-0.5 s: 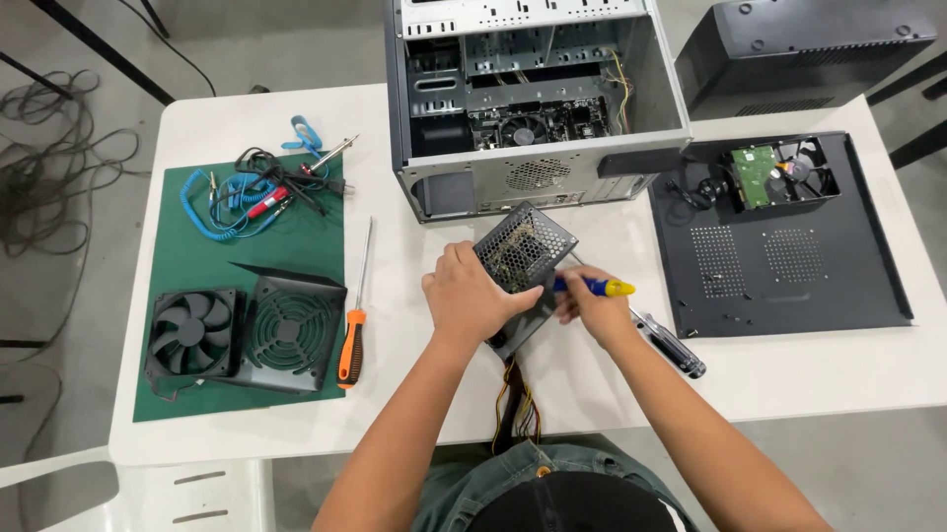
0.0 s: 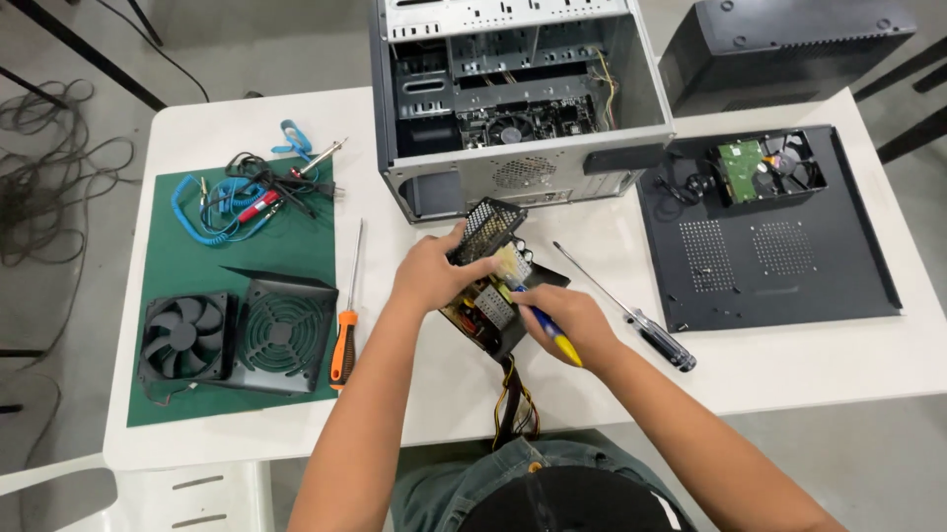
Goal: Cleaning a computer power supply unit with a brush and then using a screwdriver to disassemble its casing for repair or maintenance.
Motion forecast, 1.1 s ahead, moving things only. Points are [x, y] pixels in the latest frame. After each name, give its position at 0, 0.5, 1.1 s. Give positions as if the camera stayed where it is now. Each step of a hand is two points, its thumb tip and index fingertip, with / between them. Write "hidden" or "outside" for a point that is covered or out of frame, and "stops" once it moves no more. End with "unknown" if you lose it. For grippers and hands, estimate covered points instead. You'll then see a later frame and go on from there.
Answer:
open power supply unit: [496, 281] [503, 289] [525, 310]
blue and yellow handled brush: [540, 316] [562, 307] [609, 284]
left hand: [500, 258]/[464, 223] [513, 272]/[482, 229] [491, 283]/[519, 251]
right hand: [522, 310]/[515, 300] [532, 295]/[522, 286] [585, 272]/[584, 284]

